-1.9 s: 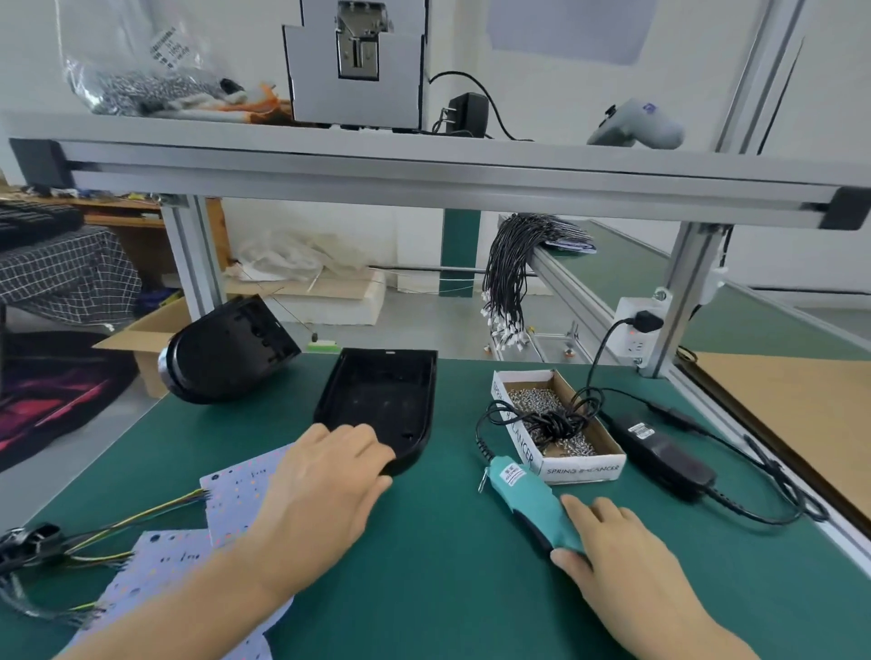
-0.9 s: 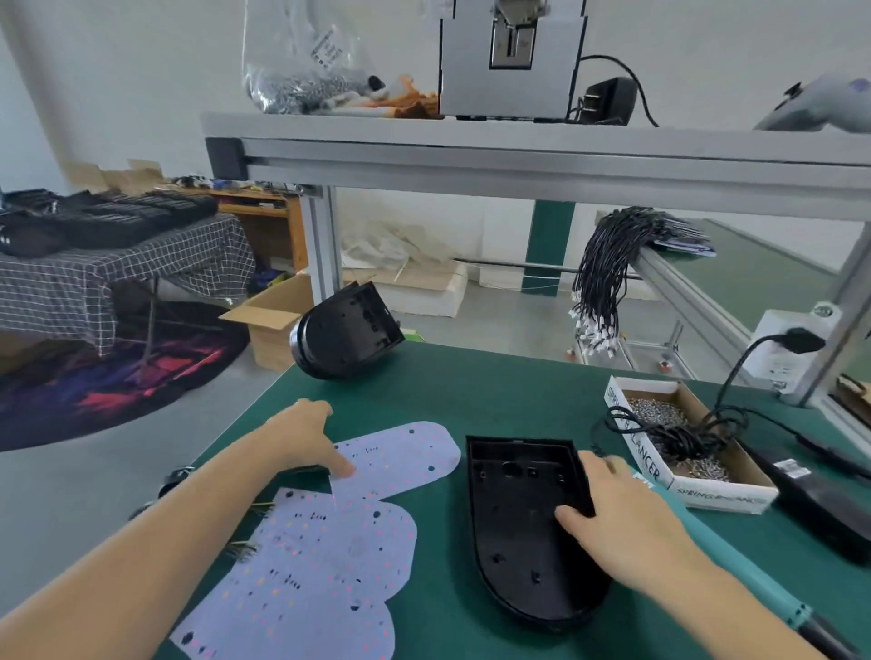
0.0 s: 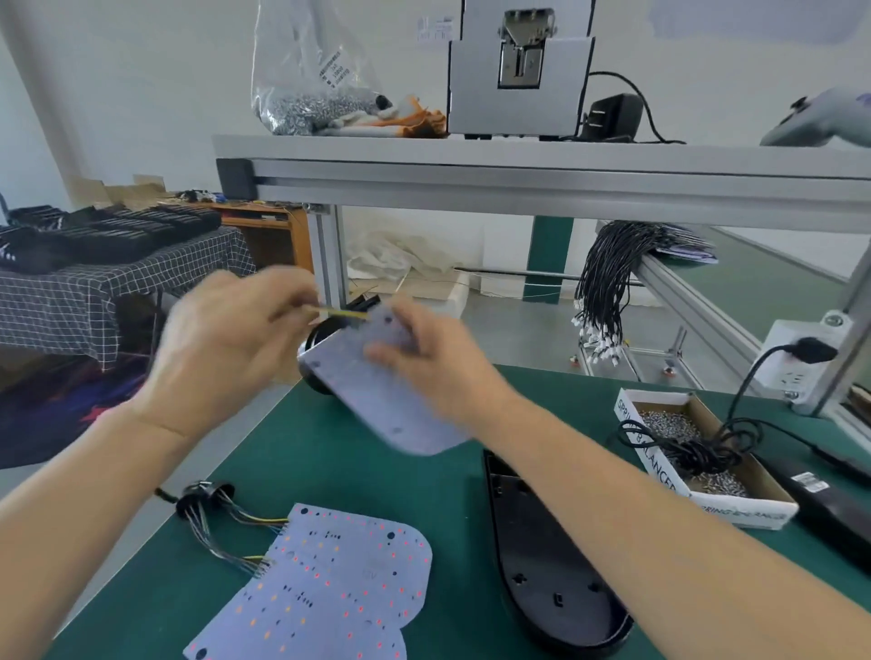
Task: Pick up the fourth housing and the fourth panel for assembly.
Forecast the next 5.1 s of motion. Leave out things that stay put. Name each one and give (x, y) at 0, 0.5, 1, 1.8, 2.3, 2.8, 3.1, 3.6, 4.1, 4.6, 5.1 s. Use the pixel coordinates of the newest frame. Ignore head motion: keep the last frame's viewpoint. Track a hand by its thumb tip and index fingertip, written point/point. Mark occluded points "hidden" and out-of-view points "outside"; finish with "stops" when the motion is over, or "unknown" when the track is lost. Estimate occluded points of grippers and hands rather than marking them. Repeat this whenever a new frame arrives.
black plastic housing tray: (551, 565) (551, 565) (551, 565) (551, 565) (569, 563) (458, 422) (469, 413) (431, 362) (507, 381) (547, 384) (553, 388)
white LED panel with black cable: (388, 384) (595, 434) (595, 570) (607, 572) (579, 493) (660, 473) (638, 584) (619, 567) (646, 577) (630, 578) (625, 563)
right hand: (367, 351)/(372, 338) (596, 360)/(580, 365) (570, 460)/(558, 447) (627, 298)/(635, 324) (578, 346)/(585, 362) (641, 307)/(677, 338) (561, 406)/(587, 430) (536, 386)/(535, 406) (542, 381)/(576, 408) (515, 367)/(524, 398) (532, 352)/(522, 361)

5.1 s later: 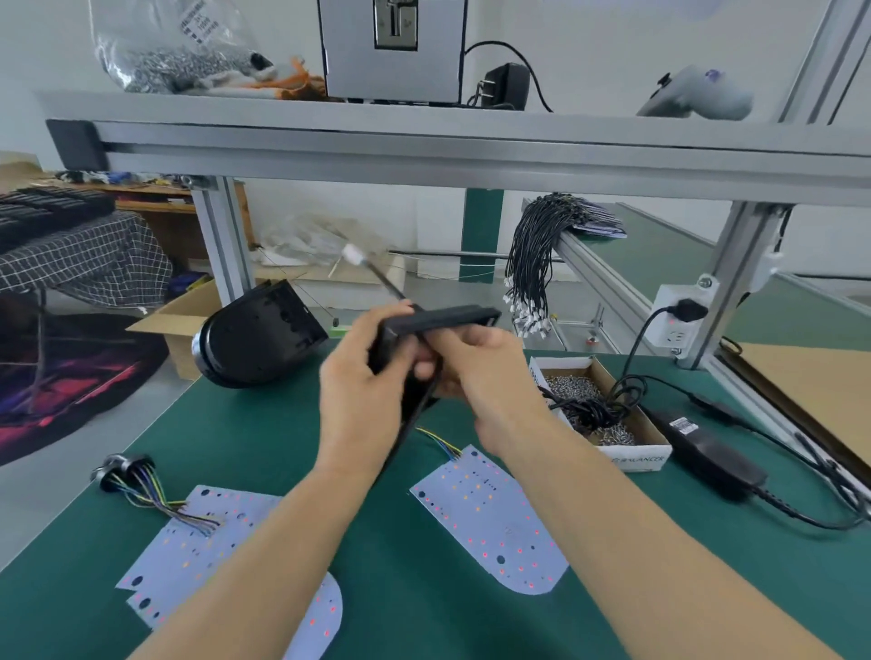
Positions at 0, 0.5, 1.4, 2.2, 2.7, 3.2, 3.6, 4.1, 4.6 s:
black plastic housing tray: (422, 357) (434, 329) (400, 368) (390, 369) (339, 331) (408, 394) (410, 403) (428, 380) (423, 397)
white LED panel with black cable: (490, 520) (469, 508) (475, 516) (529, 522) (551, 522) (573, 522) (558, 515) (537, 511) (566, 520)
left hand: (409, 342)/(422, 311) (409, 326)/(426, 285) (369, 340)/(377, 313) (343, 332)/(346, 319) (303, 325)/(305, 301) (395, 386)/(398, 334) (397, 405)/(400, 350) (415, 415)/(434, 353) (403, 404)/(419, 347)
right hand: (424, 325)/(414, 335) (420, 357)/(410, 368) (405, 377)/(403, 371) (392, 438)/(394, 422) (390, 373)/(392, 403) (406, 357)/(412, 354) (404, 358)/(400, 348) (439, 366)/(439, 371) (414, 359)/(415, 381)

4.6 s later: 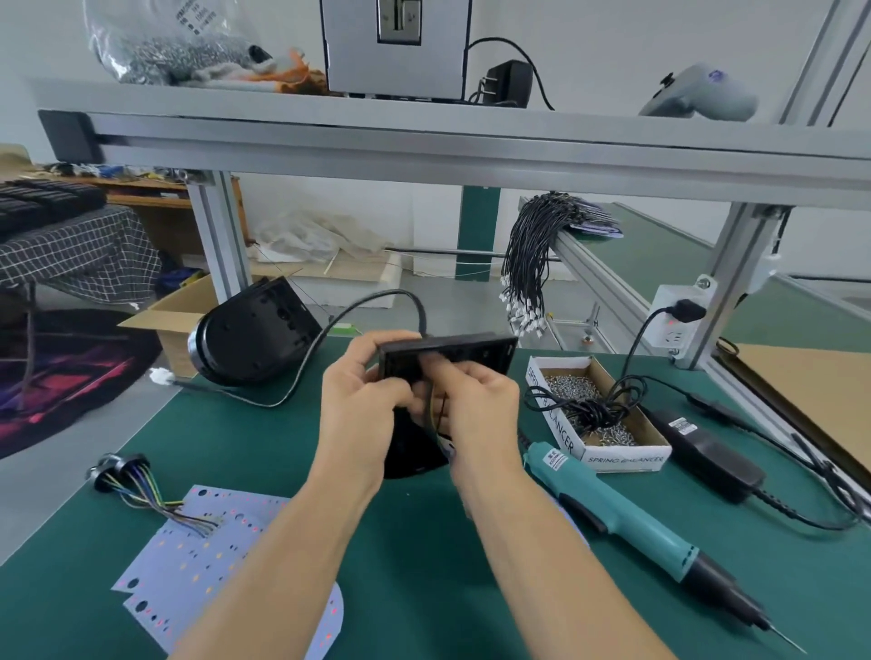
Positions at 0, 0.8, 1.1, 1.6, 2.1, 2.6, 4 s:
black plastic housing tray: (425, 397) (446, 412) (401, 441) (406, 411) (427, 451) (468, 406) (488, 509)
white LED panel with black cable: (569, 521) (496, 534) (478, 510) (439, 460) (499, 430) (482, 414) (476, 549)
left hand: (404, 404)/(421, 346) (424, 363)/(428, 342) (414, 393)/(429, 368) (382, 367)/(381, 356) (395, 376)/(401, 362) (414, 349)/(452, 359) (477, 478)/(484, 426)
right hand: (415, 359)/(417, 381) (431, 322)/(405, 346) (481, 292)/(477, 307) (494, 353)/(492, 376) (519, 432)/(504, 415) (488, 477)/(456, 426) (483, 369)/(506, 395)

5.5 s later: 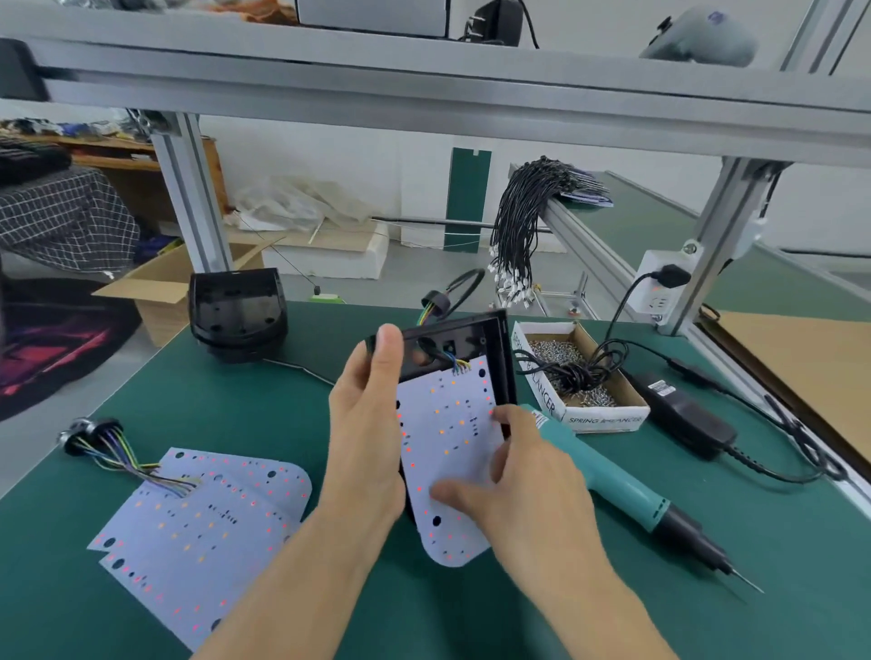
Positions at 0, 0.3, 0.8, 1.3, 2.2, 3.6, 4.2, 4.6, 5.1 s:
black plastic housing tray: (446, 401) (424, 410) (426, 442) (439, 455) (438, 452) (445, 451) (442, 451) (433, 461) (448, 453)
white LED panel with black cable: (449, 456) (431, 458) (474, 466) (453, 418) (435, 449) (442, 446) (439, 449) (434, 457) (438, 461)
left hand: (396, 317)/(420, 363) (366, 324)/(397, 351) (383, 318)/(412, 342) (371, 336)/(425, 370) (423, 373)/(424, 367) (430, 368)/(421, 363) (404, 342)/(389, 392) (440, 410)/(440, 360) (453, 436)/(455, 370)
right hand: (433, 479)/(483, 403) (457, 481)/(498, 438) (473, 427)/(464, 430) (488, 369)/(474, 355) (466, 388)/(516, 360) (473, 378)/(464, 368) (465, 374)/(464, 363) (447, 394)/(454, 377) (423, 336)/(409, 367)

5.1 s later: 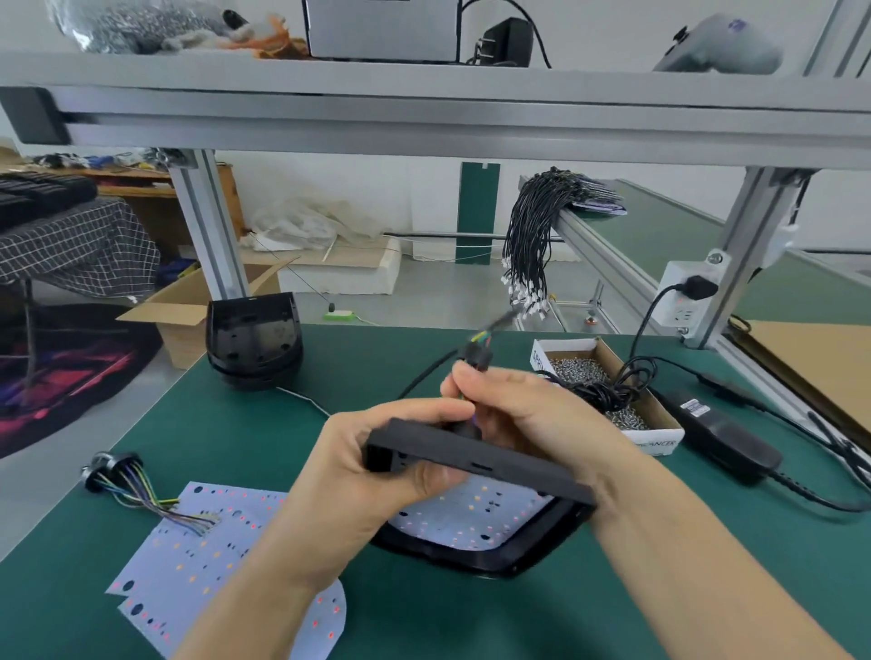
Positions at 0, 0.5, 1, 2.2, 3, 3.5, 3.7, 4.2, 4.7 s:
black plastic housing tray: (476, 501) (457, 488) (449, 482) (503, 545) (444, 516) (462, 530) (454, 526) (471, 482) (482, 507)
white LED panel with black cable: (465, 506) (455, 493) (447, 482) (502, 570) (449, 534) (471, 554) (462, 554) (471, 500) (477, 532)
left hand: (482, 483)/(480, 407) (460, 468)/(462, 406) (444, 459)/(449, 404) (494, 513)/(497, 448) (434, 488)/(438, 433) (452, 495)/(459, 442) (442, 494)/(456, 438) (465, 456)/(473, 408) (473, 488)/(481, 430)
right hand: (444, 368)/(430, 401) (460, 371)/(442, 379) (439, 365)/(447, 374) (460, 342)/(487, 378) (476, 348)/(460, 372) (468, 352)/(470, 394) (461, 346)/(467, 387) (465, 309)/(463, 342) (468, 318)/(474, 360)

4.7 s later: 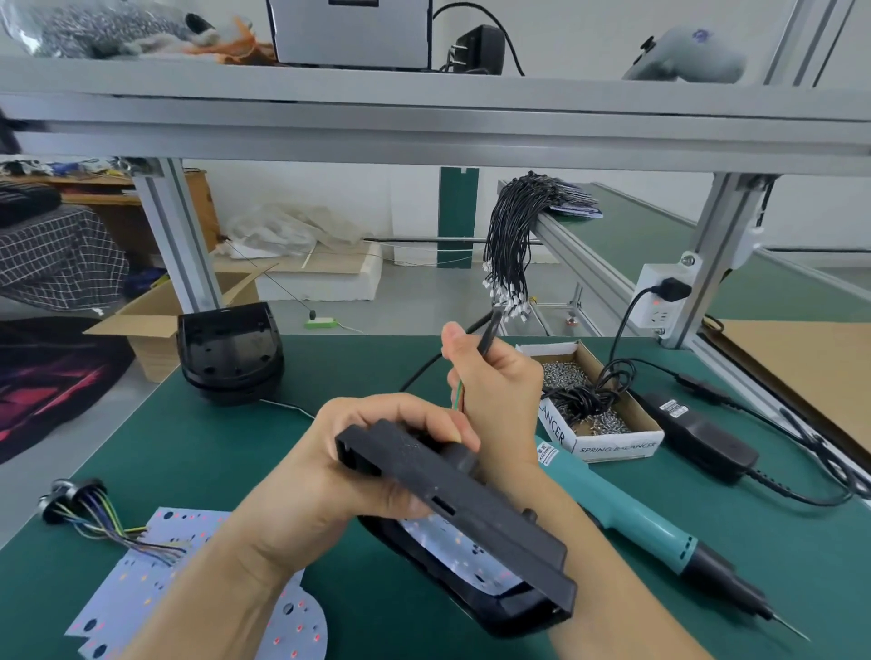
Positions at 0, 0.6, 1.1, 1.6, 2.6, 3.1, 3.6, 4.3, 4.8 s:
black plastic housing tray: (463, 528) (433, 523) (440, 522) (441, 538) (397, 518) (388, 518) (381, 518) (382, 511) (380, 524)
white LED panel with black cable: (460, 551) (431, 540) (436, 541) (434, 552) (405, 545) hidden hidden hidden (372, 540)
left hand: (453, 509)/(460, 446) (424, 519)/(405, 462) (427, 521)/(418, 471) (427, 535)/(422, 479) (376, 508)/(383, 443) unknown
right hand: (447, 327)/(454, 371) (444, 432)/(412, 434) (439, 451)/(462, 489) (456, 453)/(427, 464) (404, 444)/(400, 438) (381, 401)/(372, 420) (397, 408)/(386, 434) (407, 413)/(384, 432) (405, 443)/(382, 464)

